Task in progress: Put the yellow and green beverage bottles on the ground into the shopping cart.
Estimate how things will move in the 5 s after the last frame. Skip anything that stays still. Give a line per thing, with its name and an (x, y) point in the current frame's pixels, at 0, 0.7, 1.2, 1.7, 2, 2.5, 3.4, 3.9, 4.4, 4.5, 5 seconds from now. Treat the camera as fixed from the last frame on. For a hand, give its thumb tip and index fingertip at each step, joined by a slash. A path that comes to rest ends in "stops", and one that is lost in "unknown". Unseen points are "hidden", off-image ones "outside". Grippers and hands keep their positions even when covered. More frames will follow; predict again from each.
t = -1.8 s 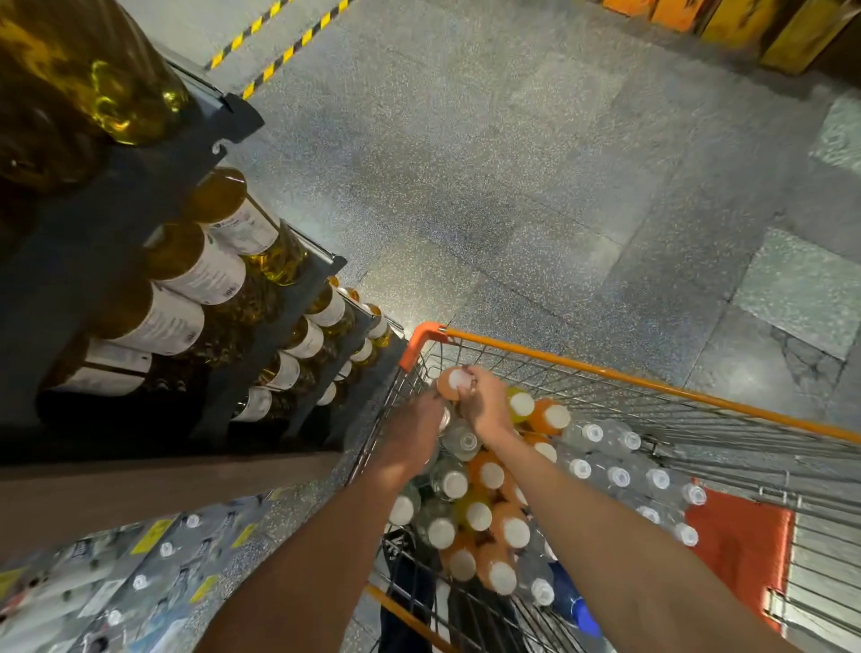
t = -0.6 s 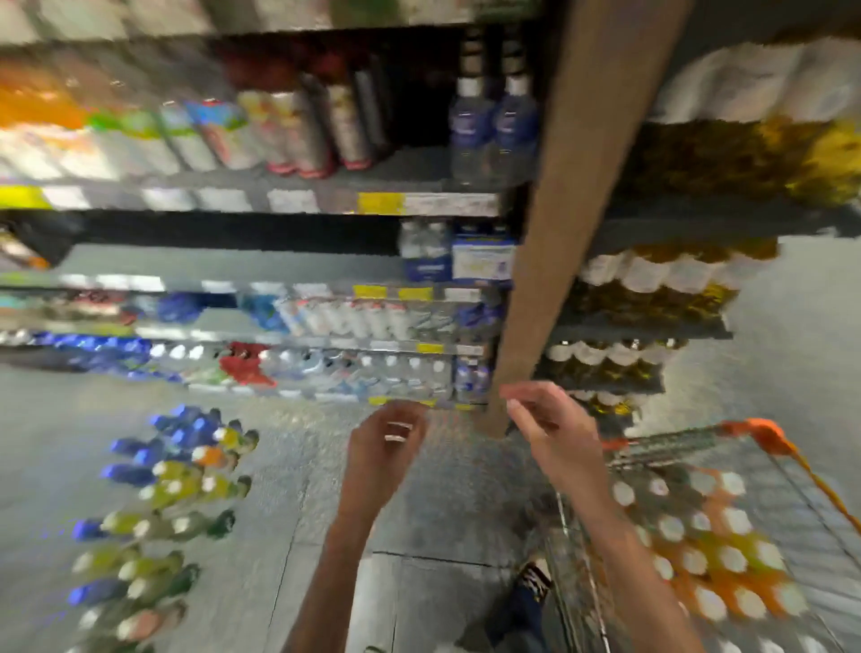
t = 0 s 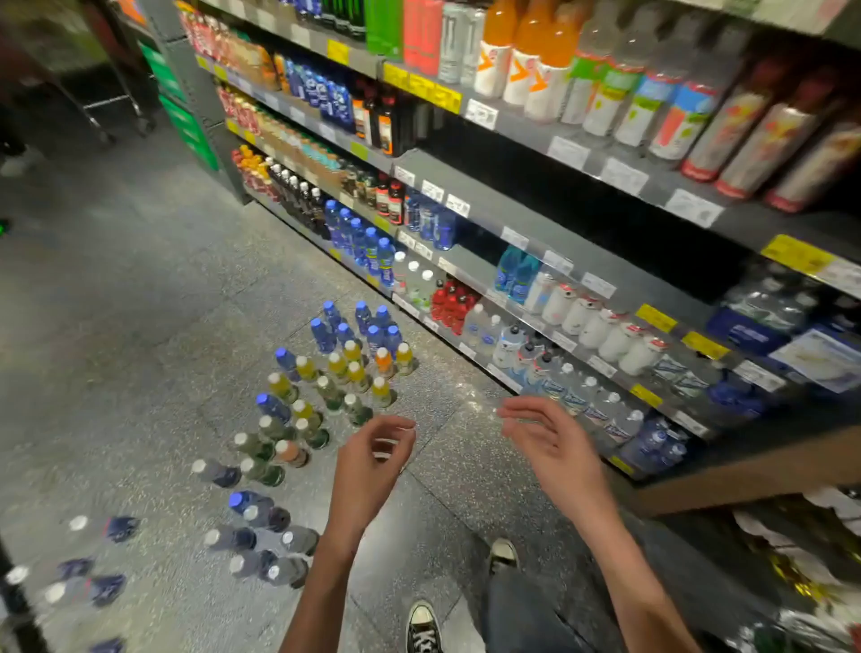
pale bottle with green label: (357, 409) (357, 409) (357, 409) (351, 408) (349, 375) (377, 294) (640, 450) outside outside outside outside
yellow juice bottle with white cap: (382, 392) (382, 392) (382, 392) (382, 388) (390, 358) (433, 280) (706, 529) outside outside outside outside
left hand: (412, 432)/(415, 427) (339, 326)/(338, 324) (356, 394)/(343, 382) (354, 406)/(347, 395) (354, 370)/(347, 357) (375, 289)/(374, 269) (699, 446)/(692, 424) outside outside outside outside
right hand: (506, 427)/(507, 411) (383, 296)/(381, 291) (374, 373)/(376, 365) (378, 386)/(377, 375) (383, 352)/(382, 342) (409, 267)/(422, 251) (774, 518)/(786, 511) outside outside outside outside

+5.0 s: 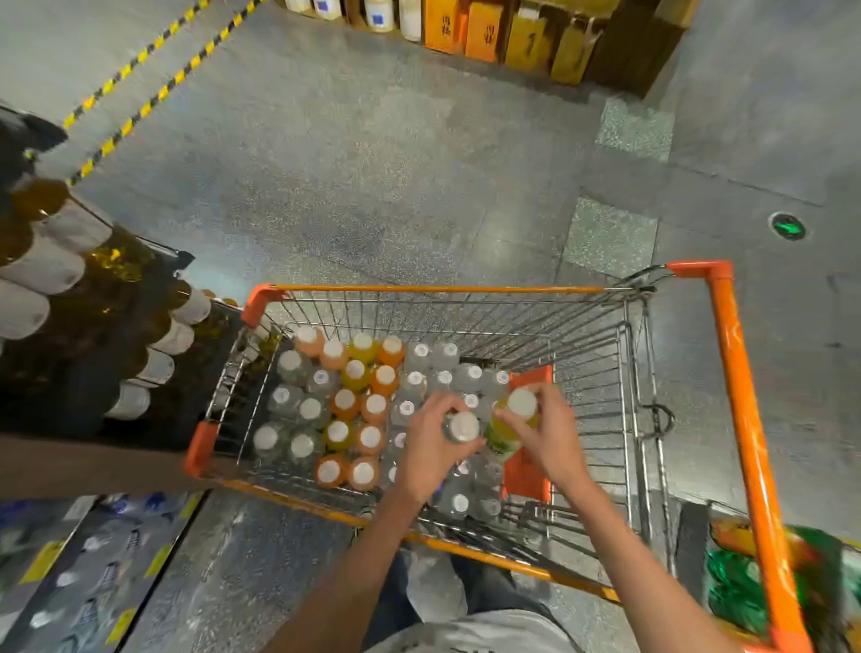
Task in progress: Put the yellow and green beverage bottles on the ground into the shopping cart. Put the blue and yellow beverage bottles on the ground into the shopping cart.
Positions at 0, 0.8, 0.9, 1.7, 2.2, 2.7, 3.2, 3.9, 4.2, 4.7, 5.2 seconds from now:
pale bottle with green label: (457, 434) (515, 498) (519, 499) (541, 502) (553, 511) (549, 508) (552, 533) (540, 531) stops
yellow juice bottle with white cap: (511, 421) (538, 457) (539, 453) (544, 452) (545, 458) (545, 455) (544, 480) (529, 490) stops
left hand: (488, 444)/(469, 421) (533, 512)/(535, 489) (537, 516)/(541, 490) (563, 546)/(547, 480) (563, 549)/(543, 492) (531, 529)/(523, 480) (519, 523)/(518, 487) (355, 525)/(352, 524) outside outside outside
right hand: (494, 410)/(516, 398) (545, 458)/(563, 443) (543, 457)/(563, 442) (566, 459)/(566, 429) (569, 464)/(570, 436) (561, 459)/(567, 412) (559, 492)/(566, 458) (406, 471)/(400, 468) outside outside outside

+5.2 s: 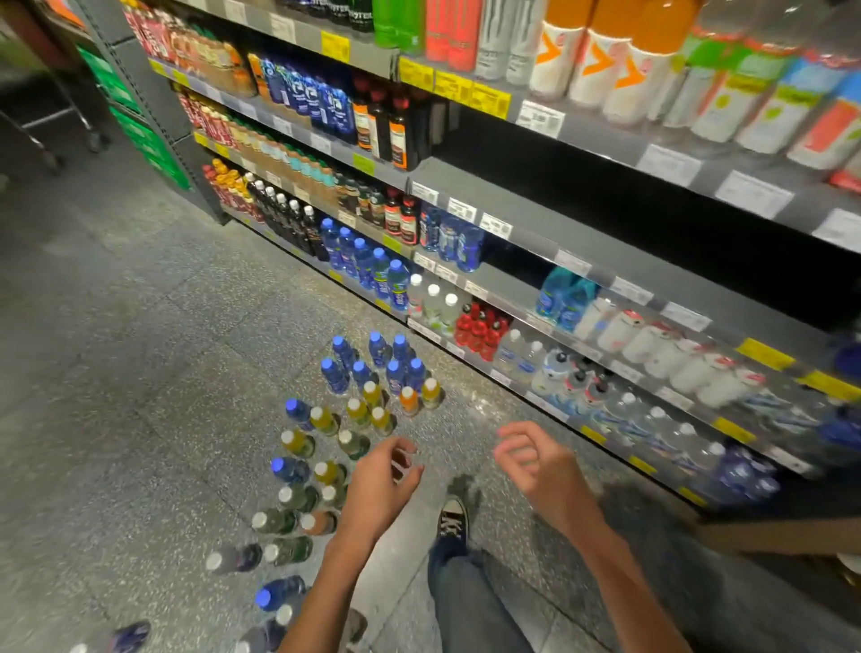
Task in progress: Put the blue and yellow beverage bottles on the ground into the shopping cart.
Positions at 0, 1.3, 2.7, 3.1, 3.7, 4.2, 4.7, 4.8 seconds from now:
orange juice bottle with white cap: (409, 401) (416, 386) outside outside hidden outside outside outside
yellow juice bottle with white cap: (430, 393) (449, 379) outside hidden hidden hidden outside outside
left hand: (422, 465)/(416, 455) (422, 393)/(415, 377) outside outside unknown
right hand: (498, 455)/(499, 441) (440, 387)/(450, 369) outside unknown

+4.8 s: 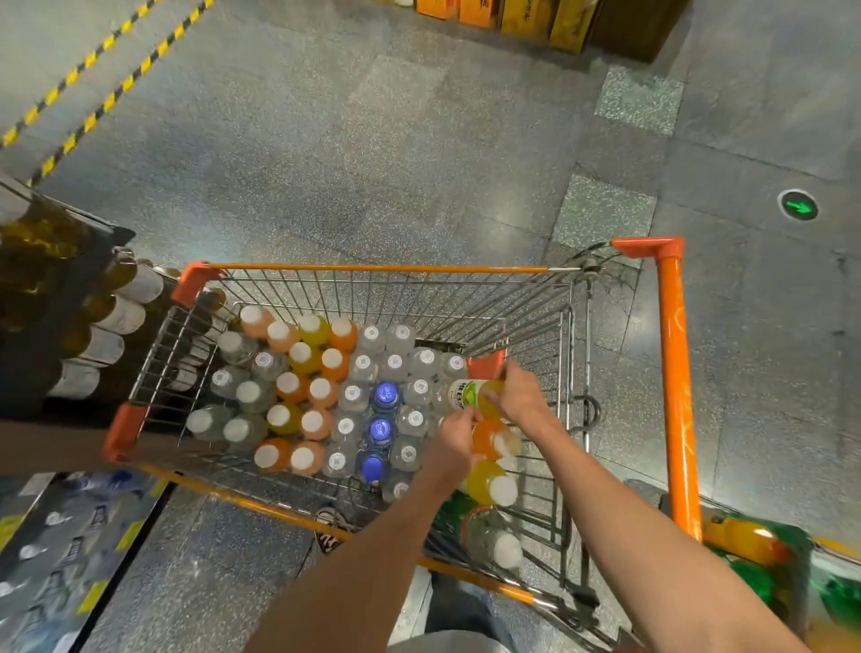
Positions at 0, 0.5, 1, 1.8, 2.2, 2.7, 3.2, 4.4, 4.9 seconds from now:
orange juice bottle with white cap: (490, 439) (472, 435) stops
left hand: (487, 461)/(479, 424) (427, 436)/(433, 425) (128, 582)/(121, 578) outside outside outside outside outside outside
right hand: (488, 390)/(498, 379) (467, 374)/(481, 355) (207, 502)/(192, 492) outside outside outside outside outside outside

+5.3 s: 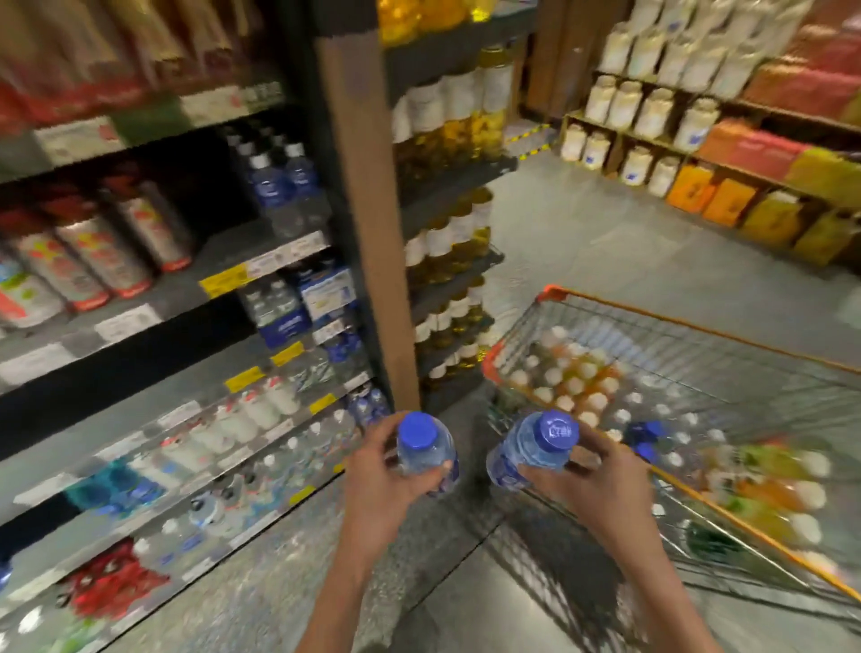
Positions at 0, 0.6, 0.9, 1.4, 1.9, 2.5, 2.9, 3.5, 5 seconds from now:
blue bottle with blue cap: (426, 452) (651, 381) (688, 385) (702, 415) (724, 468) (711, 496) (703, 536) (713, 532) (738, 531)
blue bottle with blue cap: (531, 450) (781, 421) (820, 416) (781, 404) (738, 435) (727, 447) (726, 491) (718, 482) (729, 480)
left hand: (445, 470)/(421, 425) (682, 392)/(661, 350) (716, 391)/(706, 351) (737, 423)/(722, 390) (745, 467)/(744, 439) (734, 496)/(736, 465) (725, 532)/(722, 506) (725, 503)/(713, 485) (508, 553)/(508, 544)
right hand: (522, 474)/(542, 427) (768, 428)/(815, 399) (820, 411)/(859, 394) (782, 394)/(802, 380) (757, 440)/(776, 419) (751, 448)/(750, 433) (762, 484)/(751, 473) (749, 475)/(745, 462) (568, 474)/(562, 472)

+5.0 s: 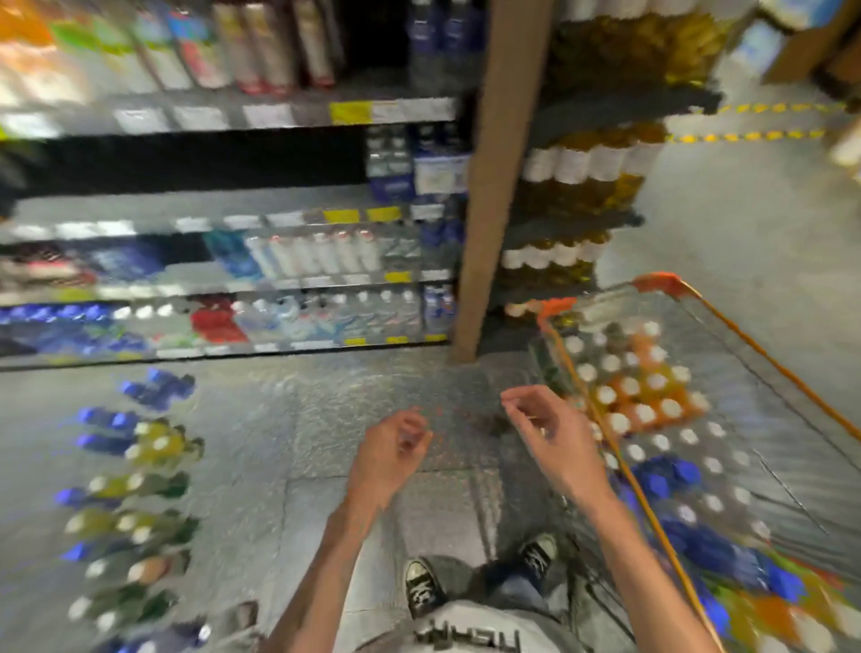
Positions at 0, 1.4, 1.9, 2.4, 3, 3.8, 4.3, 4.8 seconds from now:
pale bottle with green label: (159, 485) (159, 485) (149, 486) (74, 440) (80, 308) (489, 293) (635, 349) (682, 463)
yellow juice bottle with white cap: hidden (93, 428) (161, 449) (79, 387) (126, 270) (575, 300) (807, 427) (814, 493)
left hand: (423, 440)/(425, 432) (115, 459)/(85, 474) (151, 476)/(131, 478) (70, 428)/(43, 423) (62, 296)/(40, 266) (510, 276)/(513, 253) (691, 337)/(692, 316) (718, 482)/(728, 464)
right hand: (509, 410)/(504, 405) (107, 434)/(114, 416) (166, 460)/(160, 447) (73, 402)/(80, 383) (102, 283)/(140, 268) (570, 280)/(611, 288) (788, 405)/(824, 438) (786, 488)/(838, 492)

